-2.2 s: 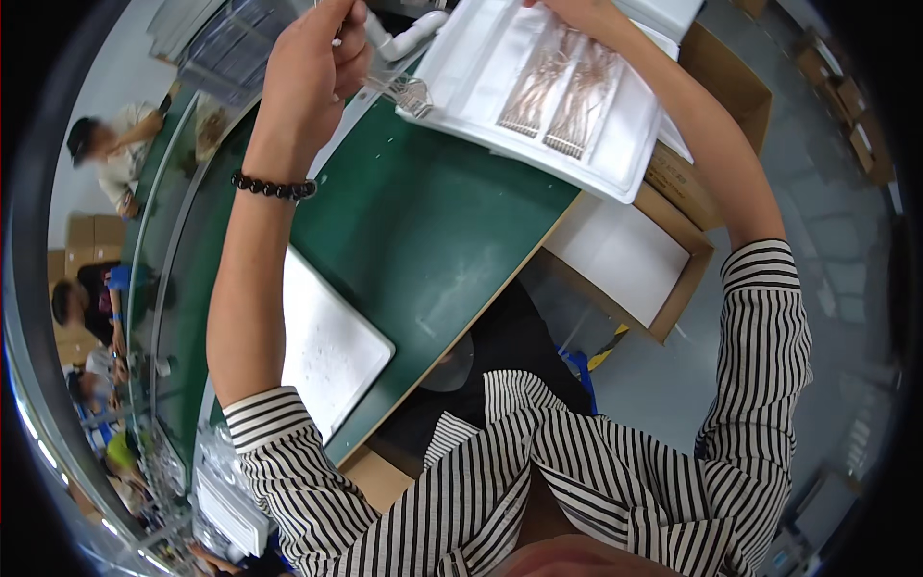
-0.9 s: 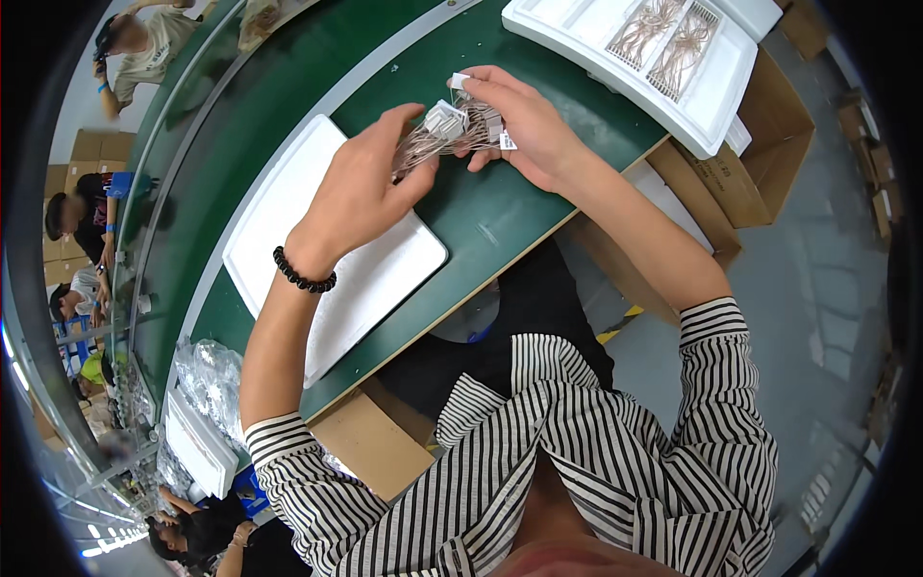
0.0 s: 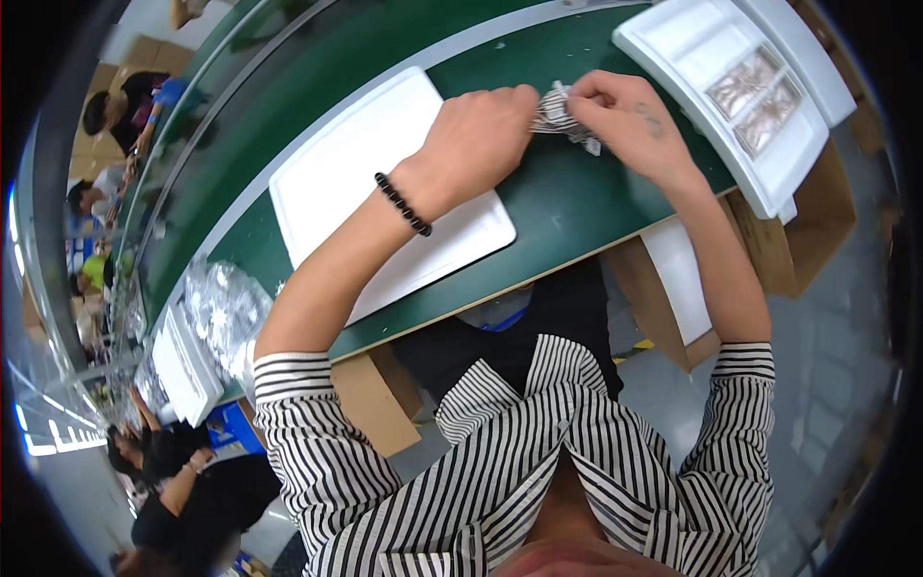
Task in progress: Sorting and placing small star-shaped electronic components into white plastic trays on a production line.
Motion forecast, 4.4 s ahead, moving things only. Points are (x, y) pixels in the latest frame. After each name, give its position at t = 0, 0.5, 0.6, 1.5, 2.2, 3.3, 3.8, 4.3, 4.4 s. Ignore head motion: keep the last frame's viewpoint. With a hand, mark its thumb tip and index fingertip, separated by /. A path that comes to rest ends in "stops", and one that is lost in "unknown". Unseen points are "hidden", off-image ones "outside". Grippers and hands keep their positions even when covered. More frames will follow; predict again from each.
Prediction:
bundle of wires with white connectors: (555, 115) (517, 83) (523, 76) (495, 65) (550, 66) hidden hidden (564, 120) (564, 120)
bunch of thin white ties: hidden (591, 95) (586, 95) (539, 97) hidden hidden hidden hidden hidden
left hand: (517, 119)/(504, 117) (496, 103)/(488, 118) (498, 92)/(494, 113) (485, 73)/(495, 102) (541, 78)/(556, 106) unknown
right hand: (569, 104)/(564, 111) (604, 99)/(590, 97) (588, 105)/(574, 104) (561, 83)/(542, 76) (628, 83)/(612, 71) unknown

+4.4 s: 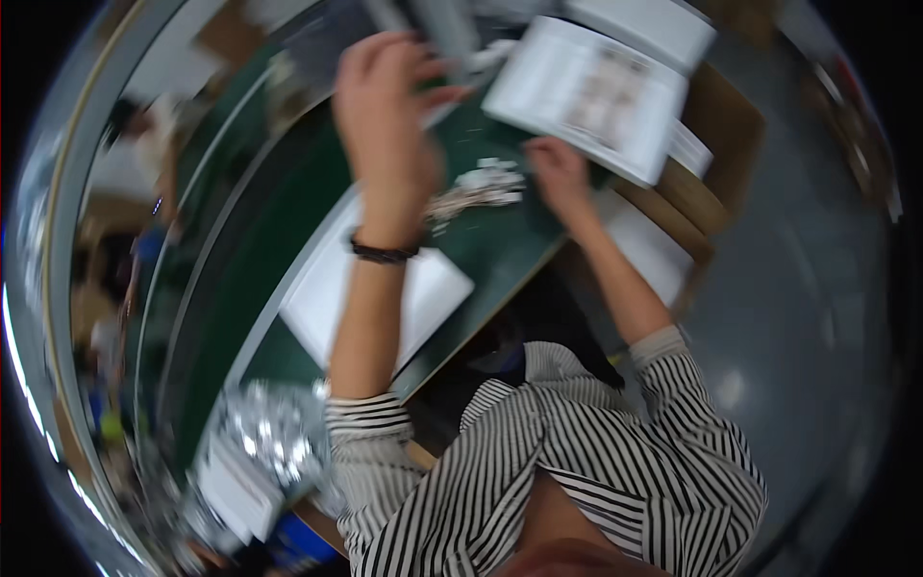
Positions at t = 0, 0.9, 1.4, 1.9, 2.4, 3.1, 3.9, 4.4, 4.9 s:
bundle of wires with white connectors: (611, 72) (611, 72) (611, 72) (613, 66) (612, 67) (578, 14) (556, 135) (502, 158) hidden
white slotted foam tray: (586, 95) (586, 95) (586, 95) (609, 101) (607, 100) (596, 101) (608, 95) stops
bunch of thin white ties: hidden hidden hidden (666, 194) (650, 205) (647, 202) (632, 187) (621, 176) (649, 235)
left hand: (413, 51)/(432, 36) (598, 93)/(591, 87) (625, 171)/(631, 165) (608, 73)/(597, 77) (605, 66)/(591, 66) (579, 35)/(577, 52) (531, 147)/(521, 142) (483, 187)/(476, 181) (565, 138)/(582, 124)
right hand: (537, 156)/(530, 148) (536, 172)/(532, 169) (629, 144)/(614, 149) (681, 179)/(661, 173) (664, 190)/(653, 173) (659, 188)/(647, 170) (579, 144)/(574, 146) (625, 163)/(615, 169) (660, 217)/(654, 233)

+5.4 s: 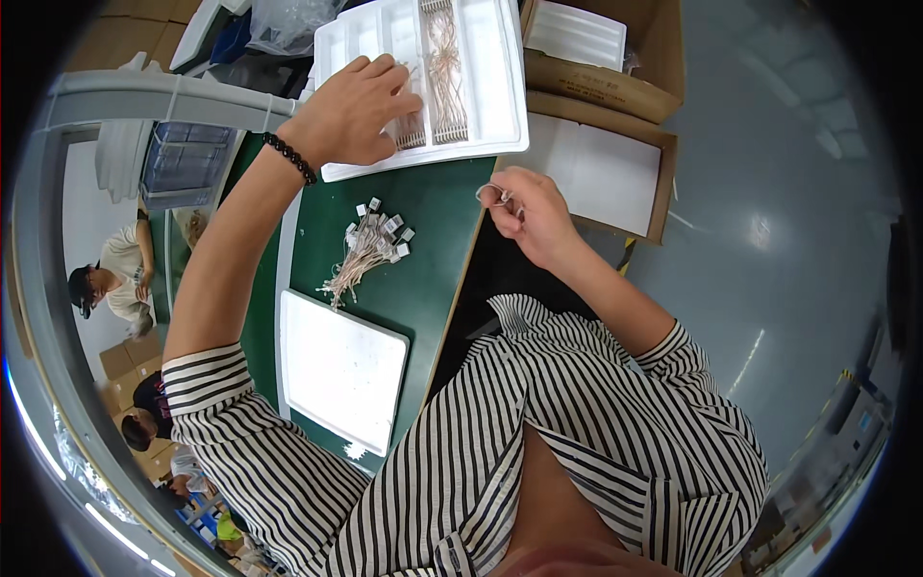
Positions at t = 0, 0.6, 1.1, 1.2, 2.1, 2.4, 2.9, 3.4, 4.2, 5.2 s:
bundle of wires with white connectors: (408, 123) (391, 140) (376, 158) (377, 167) (352, 248) hidden hidden hidden hidden hidden
bundle of wires with white connectors: (448, 107) (448, 107) (448, 107) (448, 107) (448, 107) (448, 107) (443, 119) (436, 116) (378, 164) hidden
bunch of thin white ties: (498, 198) (481, 189) (486, 191) (487, 192) (496, 195) (511, 207) (526, 182) (491, 139) (448, 138) (470, 221)
left hand: (386, 120)/(406, 102) (367, 135)/(361, 131) (366, 185)/(352, 212) (365, 196)/(351, 221) (340, 262)/(328, 265) (390, 144)/(400, 119) (417, 111)/(438, 94) (404, 127)/(398, 117) (351, 187)/(337, 189) (356, 344)/(351, 351)
right hand: (502, 177)/(500, 194) (471, 169)/(461, 172) (412, 158)/(397, 157) (405, 161)/(395, 162) (495, 180)/(501, 194) (512, 192)/(522, 207) (524, 178)/(523, 174) (476, 145)/(463, 133) (415, 150)/(416, 144) (448, 202)/(469, 212)

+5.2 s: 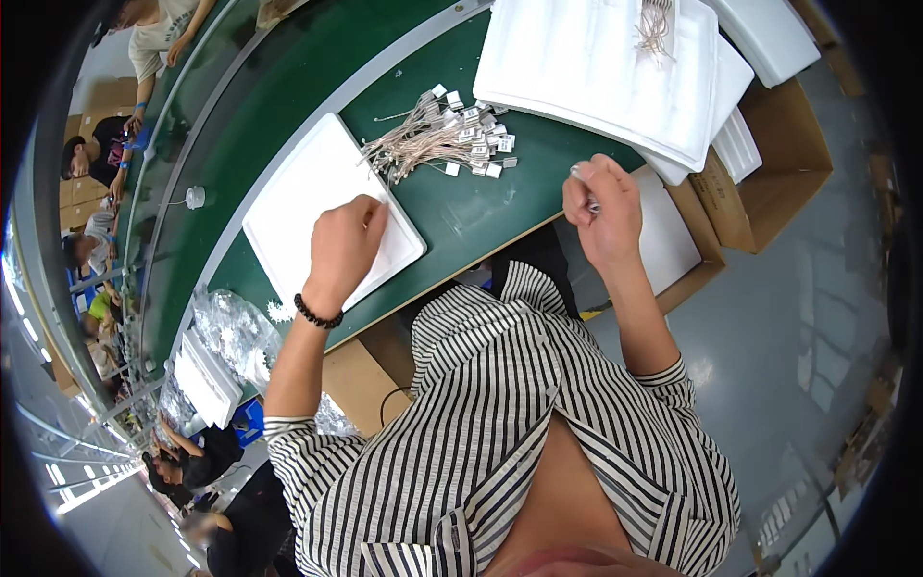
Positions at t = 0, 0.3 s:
left hand: (377, 213)/(365, 216) (375, 177)/(372, 173)
right hand: (586, 168)/(596, 192) (563, 184)/(583, 194)

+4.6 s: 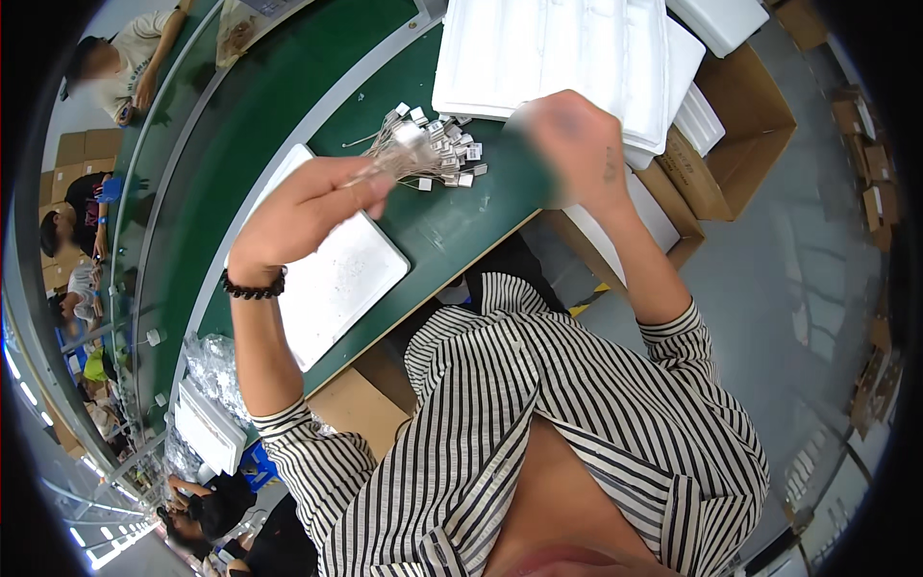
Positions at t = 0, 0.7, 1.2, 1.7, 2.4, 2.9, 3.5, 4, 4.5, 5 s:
white slotted foam tray: (551, 55) (551, 55) (597, 51) (601, 55) (734, 137) (731, 94) (682, 74) (659, 83) (653, 77) (653, 77)
white slotted foam tray: (685, 65) (685, 65) (685, 65) (501, 83) (696, 143) (690, 115) hidden hidden hidden hidden
bunch of thin white ties: (546, 147) (559, 167) (652, 223) (679, 242) (701, 260) (625, 332) (606, 383) (578, 418) (560, 387) (502, 298)
left hand: (413, 183)/(398, 219) (418, 186)/(408, 146) (527, 115)/(556, 93) (523, 34)/(480, 22) (695, 88)/(676, 59) (710, 125)/(709, 131) (686, 118)/(669, 110) (684, 94)/(673, 72) (691, 116)/(687, 94) (695, 149)/(694, 141)
right hand: (529, 128)/(523, 124) (567, 150)/(554, 158) (661, 208)/(649, 216) (668, 111)/(640, 105) (709, 252)/(703, 251) (635, 328)/(629, 329) (613, 381)/(609, 381) (577, 419)/(574, 419) (600, 401)/(599, 400) (693, 333)/(694, 336)

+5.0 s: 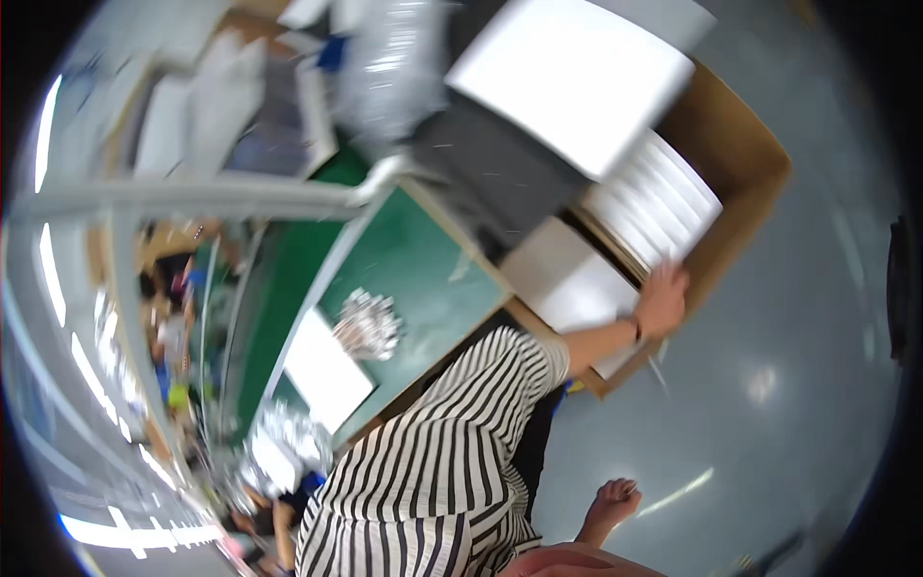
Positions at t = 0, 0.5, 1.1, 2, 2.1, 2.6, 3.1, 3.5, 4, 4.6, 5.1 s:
bunch of thin white ties: (393, 474) (247, 386) hidden hidden hidden hidden hidden hidden hidden hidden hidden
silver star-shaped component: hidden hidden hidden hidden hidden hidden hidden (323, 431) (329, 420) (316, 452) (321, 441)
left hand: (681, 301)/(685, 289) (323, 446)/(337, 453) (441, 488)/(447, 487) (343, 490)/(352, 497) (330, 486)/(338, 497) (355, 442)/(336, 431) (351, 441)/(333, 436) (332, 434)/(316, 429) (330, 420)/(321, 413) (306, 447)/(308, 442) (312, 443)/(316, 432)
right hand: (629, 489)/(625, 494) (238, 375)/(250, 387) (155, 448)/(159, 452) (160, 421)/(157, 413) (195, 448)/(194, 441) (394, 398)/(387, 383) (423, 383)/(414, 377) (426, 353)/(416, 340) (432, 352)/(421, 342) (396, 380)/(387, 376) (376, 383)/(373, 378)

